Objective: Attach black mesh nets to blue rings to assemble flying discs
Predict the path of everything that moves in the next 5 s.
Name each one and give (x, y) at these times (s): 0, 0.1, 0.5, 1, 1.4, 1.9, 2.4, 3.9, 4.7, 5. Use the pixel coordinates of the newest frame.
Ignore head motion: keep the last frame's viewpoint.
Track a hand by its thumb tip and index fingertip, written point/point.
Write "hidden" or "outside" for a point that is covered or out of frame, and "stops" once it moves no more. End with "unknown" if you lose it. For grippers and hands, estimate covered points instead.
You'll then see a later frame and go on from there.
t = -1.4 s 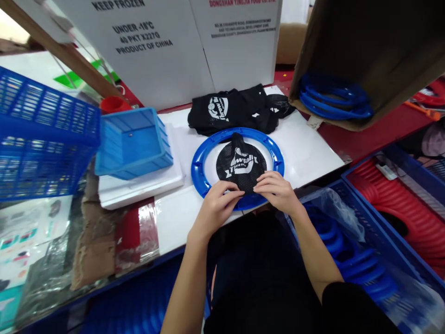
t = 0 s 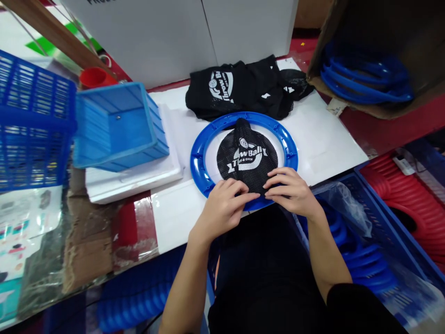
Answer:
blue plastic ring: (244, 161) (244, 160) (244, 161) (246, 163) (246, 168) (259, 204) (257, 196) (256, 196) (255, 199) (263, 172)
black mesh net with white logo: (247, 158) (246, 157) (246, 159) (247, 160) (249, 164) (256, 195) (252, 188) (251, 186) (251, 189) (257, 166)
left hand: (243, 197)/(259, 196) (243, 196)/(259, 195) (243, 198)/(258, 196) (244, 199)/(254, 198) (230, 163)/(221, 162) (233, 161)/(233, 162) (224, 154)/(226, 153) (219, 151)/(225, 151) (222, 151)/(223, 156) (215, 161)/(218, 160)
right hand: (266, 193)/(263, 198) (265, 193)/(263, 197) (265, 192)/(263, 197) (274, 198)/(265, 201) (255, 194)/(254, 197) (236, 158)/(237, 158) (236, 148)/(234, 151) (226, 143)/(225, 146) (255, 159)/(256, 158) (294, 168)/(296, 162)

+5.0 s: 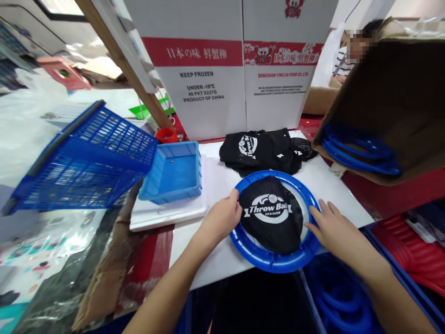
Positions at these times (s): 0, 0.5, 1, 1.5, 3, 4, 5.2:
blue plastic ring: (275, 221) (265, 249) (266, 251) (263, 257) (263, 259) (268, 259) (268, 258)
black mesh net with white logo: (270, 213) (263, 246) (264, 251) (263, 252) (261, 250) (266, 250) (269, 250)
left hand: (235, 205)/(238, 204) (251, 218)/(245, 222) (254, 220)/(256, 207) (258, 206)/(257, 205) (251, 196)/(252, 201) (248, 205)/(248, 204) (252, 214)/(249, 213)
right hand: (304, 220)/(306, 214) (268, 200)/(259, 207) (266, 216)/(266, 213) (260, 209)/(260, 205) (264, 194)/(265, 200) (273, 197)/(273, 201) (268, 214)/(254, 205)

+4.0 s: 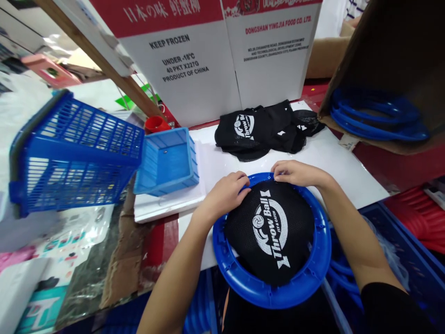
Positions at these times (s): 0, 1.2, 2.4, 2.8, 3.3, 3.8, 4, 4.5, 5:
black mesh net with white logo: (270, 232) (273, 231) (270, 221) (270, 222) stops
left hand: (249, 189)/(249, 189) (254, 198)/(251, 197) (237, 186)/(239, 185) (235, 190)/(237, 190) (240, 188)/(243, 189) (251, 188)/(253, 187) (254, 195)/(253, 188) (259, 192)/(254, 189) (247, 183)/(248, 185)
right hand: (275, 179)/(276, 183) (271, 197)/(256, 189) (271, 174)/(271, 178) (270, 174)/(271, 180) (272, 176)/(270, 181) (268, 190)/(253, 189) (269, 191)/(252, 188) (270, 192)/(260, 191) (261, 180)/(262, 180)

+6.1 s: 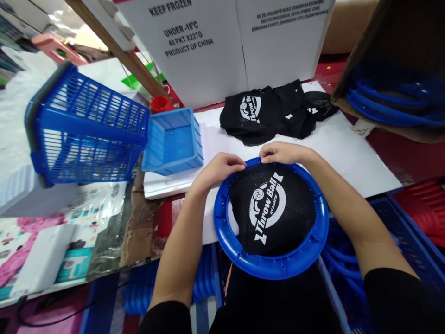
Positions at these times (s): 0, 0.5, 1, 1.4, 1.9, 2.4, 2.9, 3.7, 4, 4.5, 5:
blue plastic ring: (271, 218) (271, 217) (270, 218) (269, 218) (267, 218) (267, 213) (279, 186) (274, 204) stops
black mesh net with white logo: (270, 208) (270, 207) (269, 209) (268, 209) (267, 208) (268, 204) (280, 178) (276, 198) stops
left hand: (246, 167)/(247, 168) (245, 166)/(248, 169) (252, 166)/(255, 169) (251, 164)/(254, 167) (249, 164)/(251, 168) (249, 166)/(253, 161) (258, 171)/(248, 166) (253, 167)/(249, 169) (250, 165)/(248, 166) (246, 165)/(248, 166) (244, 165)/(248, 166)
right hand: (263, 162)/(265, 164) (263, 160)/(264, 162) (256, 166)/(256, 168) (254, 163)/(255, 166) (252, 163)/(253, 165) (258, 159)/(256, 161) (301, 149)/(302, 150) (275, 168)/(279, 165) (275, 159)/(278, 157) (277, 155)/(281, 158) (276, 155)/(276, 158)

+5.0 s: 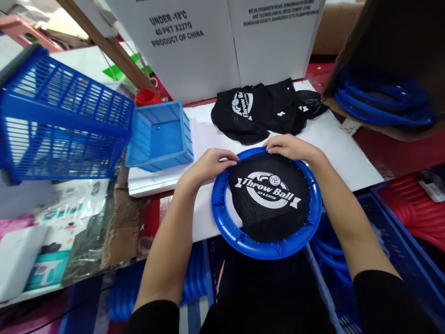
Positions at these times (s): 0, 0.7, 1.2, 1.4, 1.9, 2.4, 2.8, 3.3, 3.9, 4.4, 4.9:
blue plastic ring: (266, 203) (263, 202) (262, 203) (261, 203) (264, 207) (264, 208) (262, 210) (261, 212) (259, 212) (258, 188) (256, 201)
black mesh net with white logo: (268, 197) (265, 195) (264, 196) (264, 196) (267, 199) (267, 200) (264, 202) (263, 205) (262, 204) (261, 182) (257, 194)
left hand: (236, 162)/(239, 163) (233, 161)/(237, 164) (231, 162)/(238, 164) (234, 160)/(239, 162) (246, 160)/(249, 162) (246, 157)/(247, 160) (242, 160)/(244, 159) (235, 163)/(242, 165) (244, 159)/(245, 163) (241, 158)/(236, 160) (248, 163)/(244, 164)
right hand: (268, 152)/(267, 156) (264, 152)/(263, 155) (275, 154)/(275, 156) (274, 155)/(275, 155) (265, 153)/(262, 154) (259, 153)/(258, 157) (256, 154)/(256, 158) (257, 156)/(254, 159) (246, 159)/(247, 161) (269, 144)/(267, 147) (256, 151)/(254, 152)

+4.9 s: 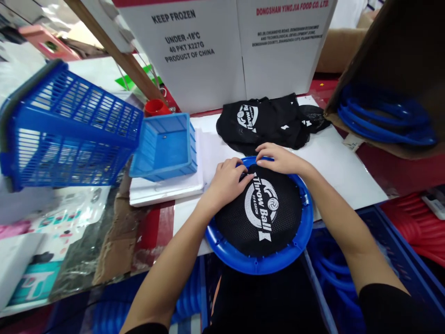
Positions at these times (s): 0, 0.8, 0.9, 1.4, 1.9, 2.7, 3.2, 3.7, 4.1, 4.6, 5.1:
blue plastic ring: (259, 214) (259, 213) (259, 213) (259, 212) (257, 213) (266, 226) (270, 223) (268, 214) (268, 213) (267, 210) (266, 213)
black mesh net with white logo: (259, 207) (259, 207) (259, 206) (259, 206) (257, 207) (267, 221) (270, 220) (268, 212) (268, 208) stops
left hand: (252, 175)/(248, 176) (247, 166)/(246, 169) (248, 166)/(246, 170) (247, 166)/(247, 170) (246, 168)/(244, 172) (248, 184)/(248, 185) (243, 201)/(237, 195) (240, 179)/(237, 181) (235, 172)/(237, 177) stops
right hand: (260, 163)/(258, 164) (254, 160)/(254, 162) (254, 160)/(254, 161) (253, 159)/(254, 160) (252, 160)/(252, 162) (276, 169)/(273, 171) (270, 189)/(265, 181) (274, 180)/(276, 176) (276, 170)/(277, 169) (278, 163)/(281, 165) (276, 165)/(275, 166)

